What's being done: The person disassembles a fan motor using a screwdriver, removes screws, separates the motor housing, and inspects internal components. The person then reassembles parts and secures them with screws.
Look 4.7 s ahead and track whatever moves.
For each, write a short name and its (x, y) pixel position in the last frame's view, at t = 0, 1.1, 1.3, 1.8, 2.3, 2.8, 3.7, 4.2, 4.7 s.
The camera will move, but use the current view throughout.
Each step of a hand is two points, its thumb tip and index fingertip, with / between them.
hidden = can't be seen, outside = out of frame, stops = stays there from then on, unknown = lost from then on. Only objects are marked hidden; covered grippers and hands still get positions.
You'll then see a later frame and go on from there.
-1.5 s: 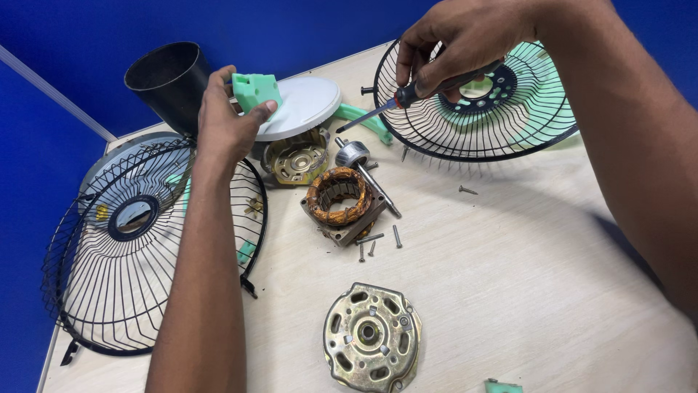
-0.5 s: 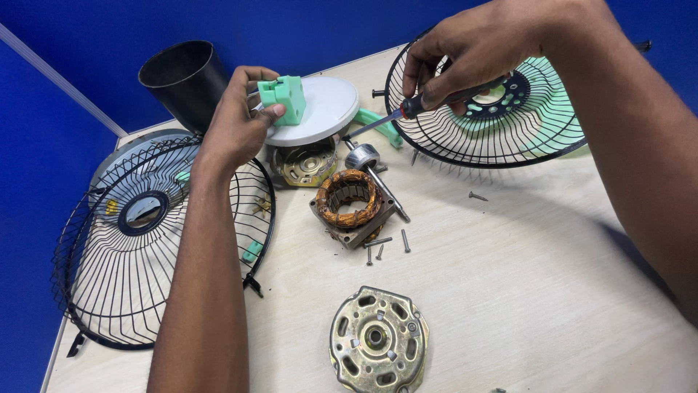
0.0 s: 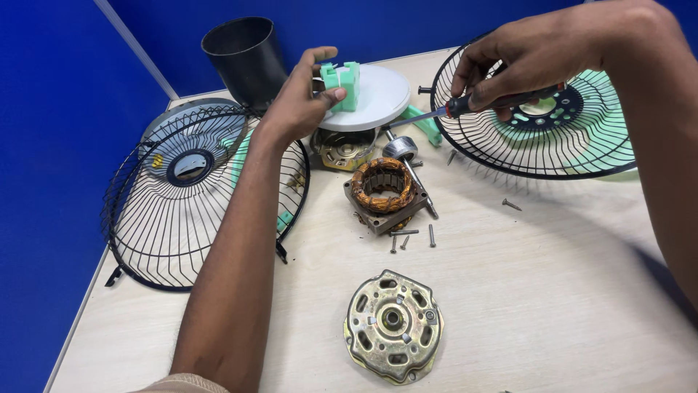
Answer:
white round fan base with green bracket: (360, 95) (350, 108) (348, 112) (345, 92) (327, 50) (347, 45) (341, 62) (333, 61) (313, 58)
screwdriver with red and black handle: (458, 106) (381, 58) (371, 71) (391, 42) (419, 2) (395, 22) (407, 34) (410, 29) (456, 34)
left hand: (343, 93)/(332, 54) (341, 106)/(334, 75) (343, 108)/(336, 72) (334, 68)/(321, 44) (270, 31)/(293, 28) (280, 24)/(305, 18) (272, 33)/(308, 26) (258, 28)/(292, 20) (278, 25)/(275, 20)
right hand: (468, 105)/(469, 94) (355, 94)/(371, 81) (346, 107)/(364, 98) (360, 66)/(368, 57) (385, 14)/(385, 13) (365, 42)/(367, 24) (370, 40)/(374, 45) (387, 51)/(403, 57) (443, 63)/(463, 56)

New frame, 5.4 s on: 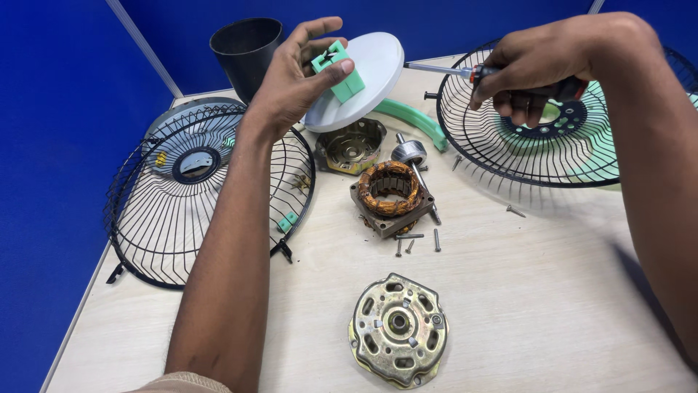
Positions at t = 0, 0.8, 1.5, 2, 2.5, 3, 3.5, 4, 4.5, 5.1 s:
white round fan base with green bracket: (353, 81) (350, 109) (350, 109) (352, 110) (361, 110) (361, 112) (363, 111) (365, 110) stops
screwdriver with red and black handle: (483, 75) (415, 122) (442, 91) (416, 69) (407, 67) (396, 73) (405, 75) (392, 78) (392, 83) (408, 84)
small metal screw: (422, 169) hidden hidden (371, 94) (366, 92) (364, 94) (362, 96) hidden hidden (351, 90)
left hand: (353, 72)/(332, 24) (357, 113)/(343, 52) (353, 116)/(352, 70) (357, 118)/(353, 67) (375, 109)/(344, 43) (358, 131)/(317, 62) (364, 118)/(329, 74) (357, 108)/(339, 64) (351, 95)/(340, 68) (347, 96)/(338, 72)
right hand: (478, 93)/(501, 103) (414, 163)/(424, 149) (434, 129)/(449, 114) (381, 94)/(400, 82) (373, 91)/(390, 80) (372, 95)/(383, 81) (370, 92)/(392, 84) (362, 94)/(380, 90) (357, 92)/(380, 94) (385, 81)/(385, 82)

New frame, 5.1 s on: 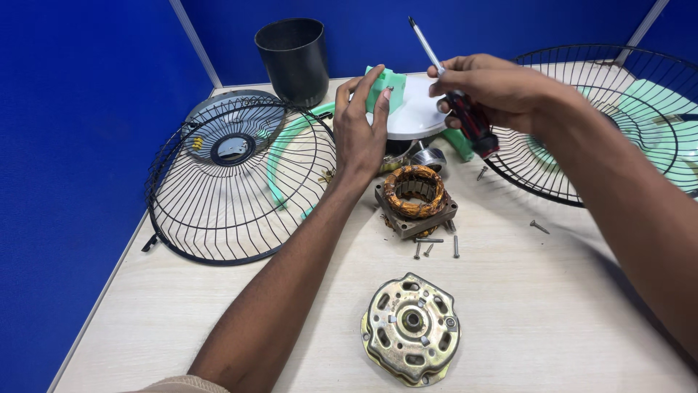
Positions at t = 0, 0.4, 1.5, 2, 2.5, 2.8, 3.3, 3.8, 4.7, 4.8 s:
screwdriver with red and black handle: (449, 87) (486, 112) (469, 113) (467, 110) (469, 111) (467, 108) (474, 108) (478, 109) (482, 97) (480, 97)
left hand: (386, 94)/(380, 70) (383, 93)/(378, 69) (382, 93)/(377, 70) (382, 94)/(379, 71) (382, 95)/(379, 70) (383, 95)/(379, 70) (383, 89)/(379, 67) (379, 87)/(387, 61) (389, 87)/(396, 63) (393, 95)/(404, 67)
right hand: (427, 82)/(426, 83) (466, 125)/(470, 111) (451, 126)/(456, 103) (461, 123)/(458, 99) (460, 124)/(457, 99) (459, 122)/(456, 98) (453, 96)/(447, 90) (467, 124)/(463, 98) (480, 107)/(473, 82) (469, 104)/(464, 79)

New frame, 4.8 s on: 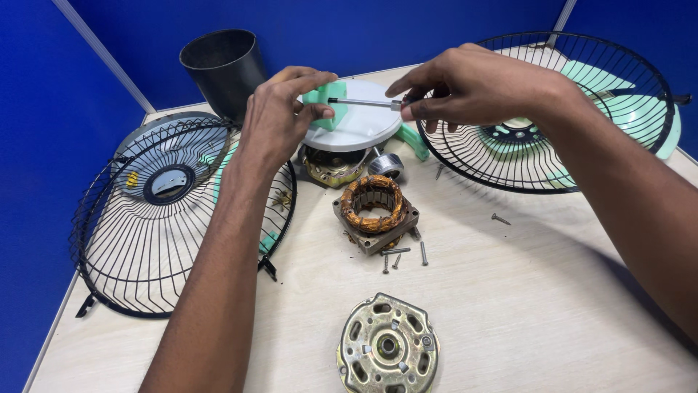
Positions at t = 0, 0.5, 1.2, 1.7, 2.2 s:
screwdriver with red and black handle: (412, 107) (405, 114) (404, 117) (402, 116) (399, 125)
left hand: (328, 113)/(336, 84) (327, 112)/(330, 91) (326, 120)/(318, 81) (328, 117)/(305, 80) (324, 116)/(302, 83)
right hand: (402, 116)/(395, 91) (389, 143)/(388, 89) (391, 113)/(399, 90) (400, 123)/(403, 101) (400, 151)/(394, 107)

